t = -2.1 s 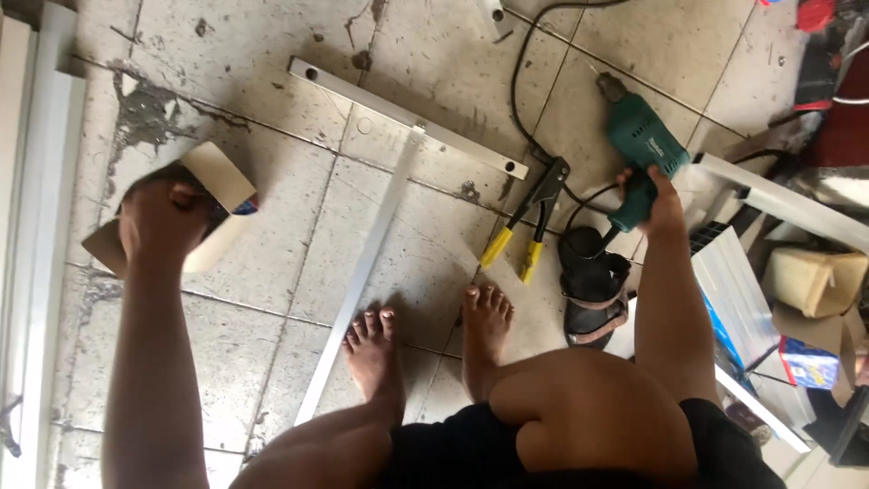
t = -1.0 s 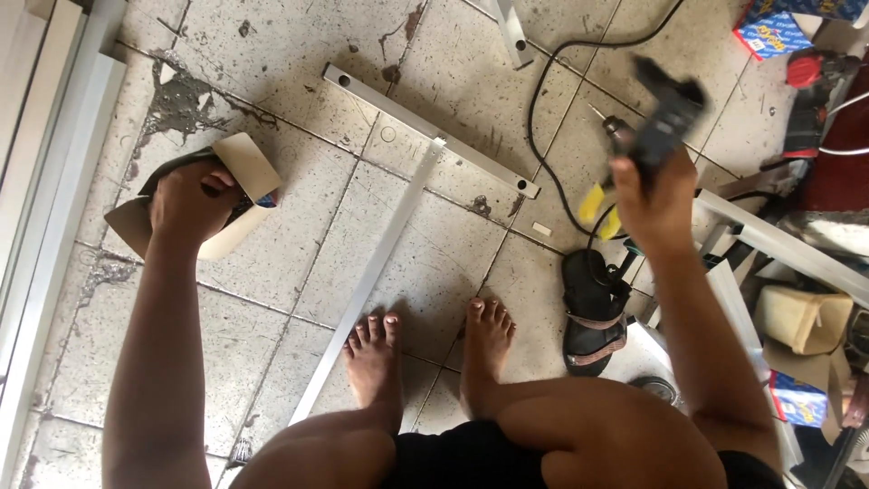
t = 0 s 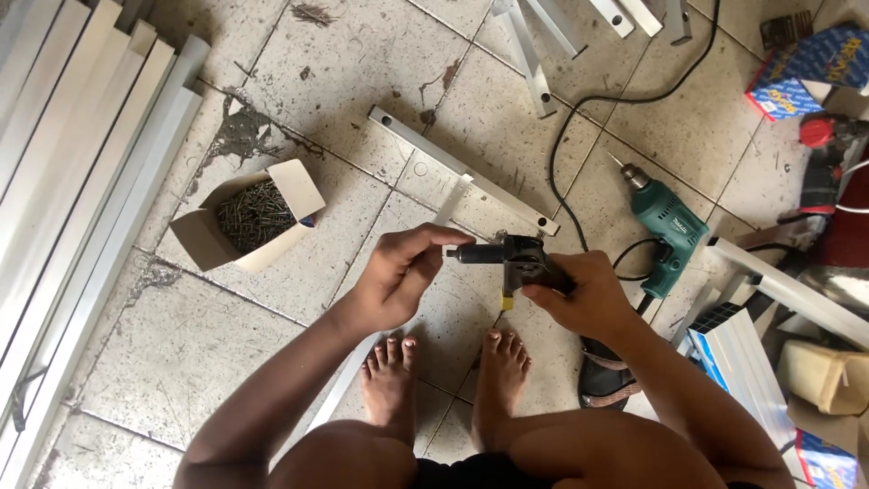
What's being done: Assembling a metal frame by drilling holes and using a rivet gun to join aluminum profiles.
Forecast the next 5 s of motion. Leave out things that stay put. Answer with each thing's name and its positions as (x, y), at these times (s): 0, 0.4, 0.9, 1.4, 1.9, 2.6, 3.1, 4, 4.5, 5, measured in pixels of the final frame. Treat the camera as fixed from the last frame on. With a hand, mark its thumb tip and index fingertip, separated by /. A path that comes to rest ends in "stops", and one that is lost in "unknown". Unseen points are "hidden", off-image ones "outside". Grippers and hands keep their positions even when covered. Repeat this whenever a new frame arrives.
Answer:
black rivet gun with yellow handles: (523, 262) (525, 256) (512, 256) (534, 248) (497, 248) (489, 237) (494, 232) (496, 245) (502, 240) (504, 242)
left hand: (433, 257)/(467, 239) (432, 249)/(468, 234) (454, 238)/(481, 206) (468, 225)/(472, 176) (467, 234)/(475, 192) (465, 232)/(475, 193) (479, 235)/(463, 208) (454, 206)/(488, 222) (452, 201)/(489, 218) (454, 208)/(489, 223)
right hand: (522, 289)/(554, 300) (520, 274)/(551, 296) (511, 278)/(526, 282) (519, 265)/(536, 263) (501, 262)/(511, 245) (505, 256)/(510, 237) (499, 252)/(503, 235) (522, 295)/(533, 291) (520, 292)/(532, 284) (525, 302)/(540, 289)

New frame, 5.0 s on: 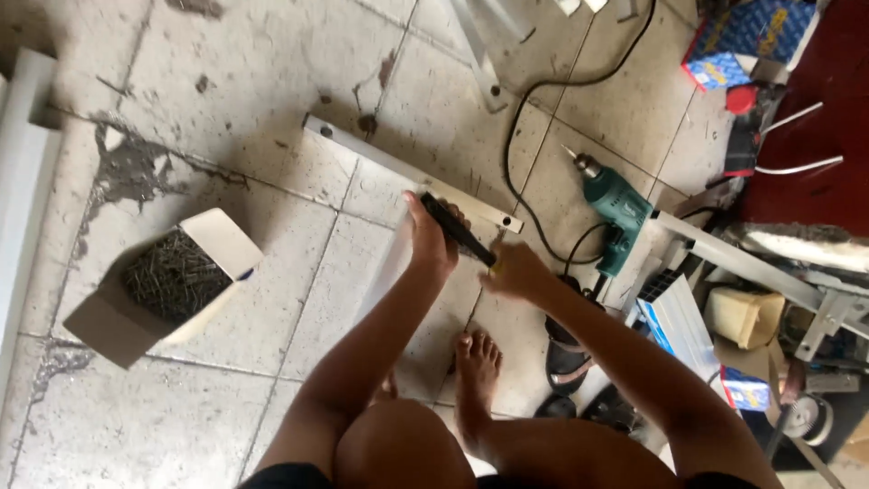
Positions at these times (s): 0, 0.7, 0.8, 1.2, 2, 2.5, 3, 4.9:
black rivet gun with yellow handles: (458, 230) (466, 235) (465, 232) (522, 207) (558, 157) stops
T-shaped aluminum frame: (418, 183) (418, 183) (418, 183) (418, 183) (411, 165) (401, 201) (398, 199) outside
left hand: (398, 196)/(439, 210) (418, 196)/(451, 211) (419, 198)/(447, 211) (518, 178)/(523, 183) (375, 301)/(361, 292) (384, 363)/(366, 342) (370, 350)/(356, 324) outside
right hand: (483, 284)/(496, 266) (484, 287)/(502, 258) (481, 279)/(501, 263) (548, 276)/(561, 263) (535, 194)/(570, 163) (453, 231)/(456, 214) (456, 221)/(463, 206) outside

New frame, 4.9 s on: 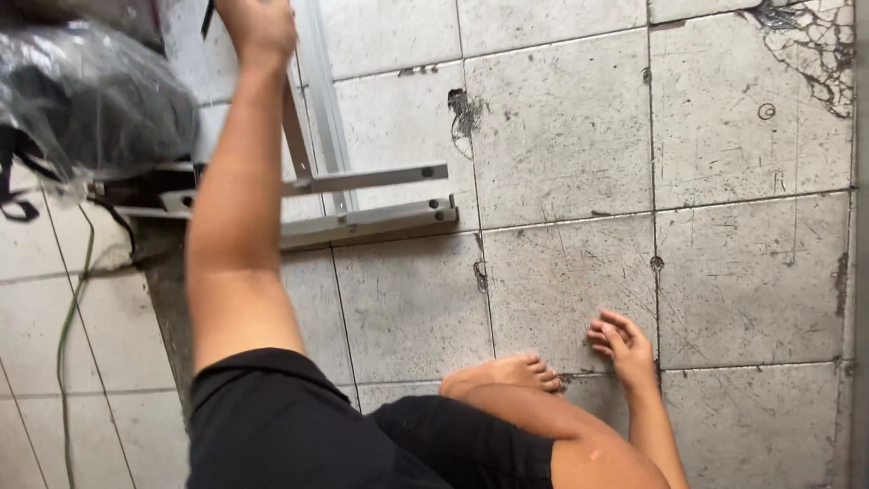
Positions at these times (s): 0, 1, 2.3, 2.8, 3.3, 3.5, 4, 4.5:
T-shaped aluminum frame: (304, 177) (293, 258) hidden hidden hidden hidden hidden hidden
left hand: outside (247, 122)/(238, 117) outside outside outside outside (684, 477)/outside outside
right hand: (608, 326)/(605, 311) (595, 353)/(589, 345) outside outside outside outside outside outside

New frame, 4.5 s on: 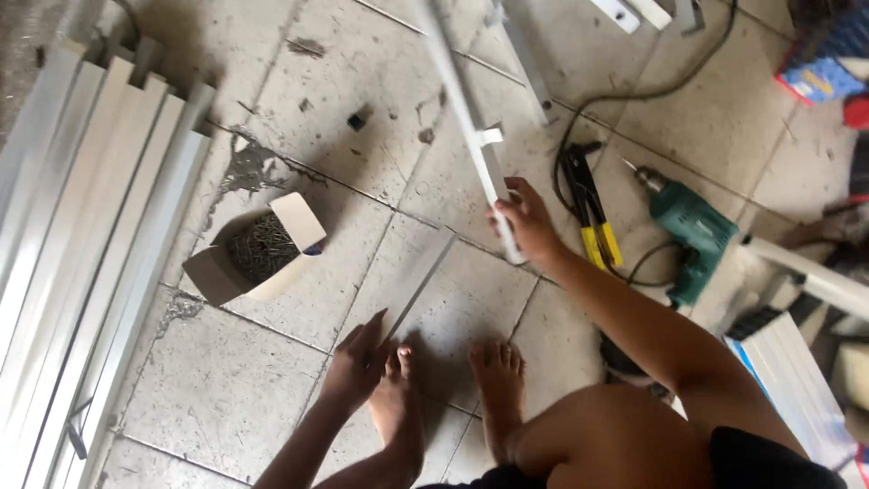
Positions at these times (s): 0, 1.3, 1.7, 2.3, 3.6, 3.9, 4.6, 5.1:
short aluminum bar with holes and bracket: (474, 136) hidden hidden (489, 200) (478, 221) (484, 207) (490, 222) (492, 221)
long aluminum profile: (373, 340) (359, 391) (368, 395) (416, 329) (428, 327) stops
left hand: (388, 345)/(385, 312) (441, 330)/(424, 304) (434, 326)/(416, 302) (429, 331)/(421, 308) (440, 326)/(434, 309) (451, 314)/(440, 297) (493, 250)/(502, 217) (492, 245)/(503, 220)

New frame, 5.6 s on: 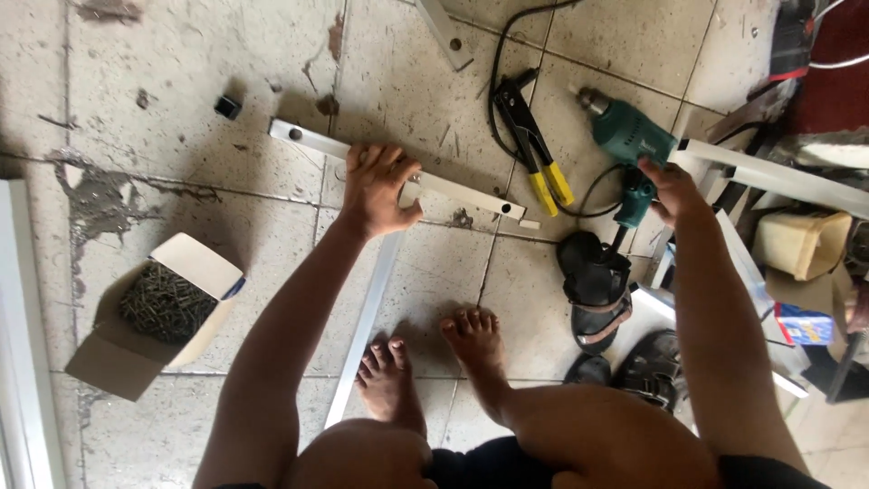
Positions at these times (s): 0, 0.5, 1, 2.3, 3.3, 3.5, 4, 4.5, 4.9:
green electric drill: (634, 141) (656, 122) (519, 280) (463, 259) (434, 268) (434, 268) (429, 270) (419, 271) (423, 262)
short aluminum bar with holes and bracket: (405, 174) (394, 174) (395, 178) (386, 177) (387, 174) (389, 174) stops
right hand: (643, 163)/(654, 173) (659, 173)/(711, 117) (570, 320)/(549, 258) (530, 299)/(485, 235) (494, 291)/(434, 272) (495, 291)/(435, 273) (488, 296)/(429, 268) (489, 293)/(425, 269) (492, 269)/(424, 247)

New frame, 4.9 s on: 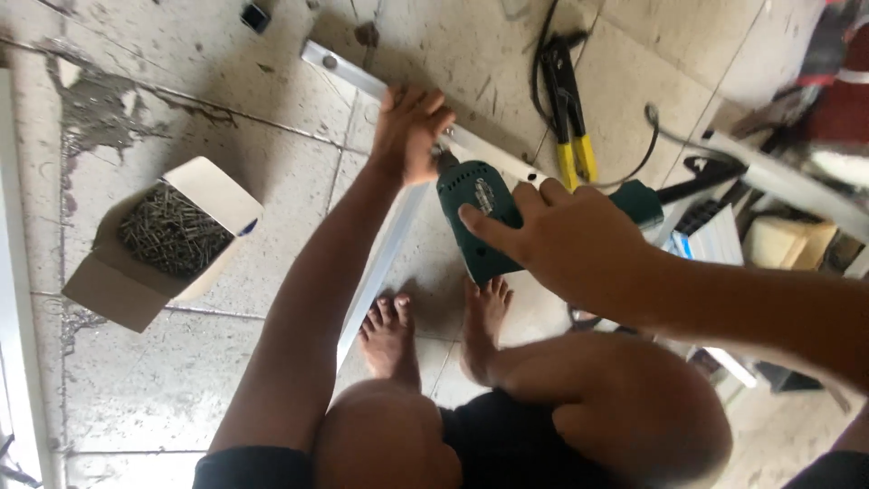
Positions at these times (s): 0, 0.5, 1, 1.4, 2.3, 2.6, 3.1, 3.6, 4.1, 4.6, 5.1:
green electric drill: (489, 221) (683, 186) (651, 101) (659, 93) stops
black rivet gun with yellow handles: (566, 109) (566, 109) (566, 109) (566, 109) (598, 190) (539, 224) (515, 216) (510, 213) (503, 209) (469, 165) (461, 146)
short aluminum bar with holes and bracket: (429, 118) (430, 98) (430, 98) (430, 98) (430, 98) (430, 98) (430, 98) (430, 98) (430, 98) (424, 87) (419, 93)
left hand: (445, 154)/(452, 114) (456, 137)/(454, 81) (143, 210)/(132, 190) (131, 206)/(138, 199) (144, 206)/(153, 198) (379, 199)/(400, 232) (383, 200)/(398, 231) (396, 200)/(412, 228) (438, 183)/(432, 172) (432, 163)/(437, 77) (437, 159)/(432, 81)
right hand: (537, 236)/(468, 201) (678, 240)/(725, 183) (652, 136)/(641, 117) (572, 113)/(608, 64) (629, 209)/(604, 162) (537, 254)/(563, 255) (512, 235)/(546, 256) (511, 236)/(537, 252) (508, 229)/(505, 215) (480, 185)/(491, 154) (477, 164)/(487, 149)

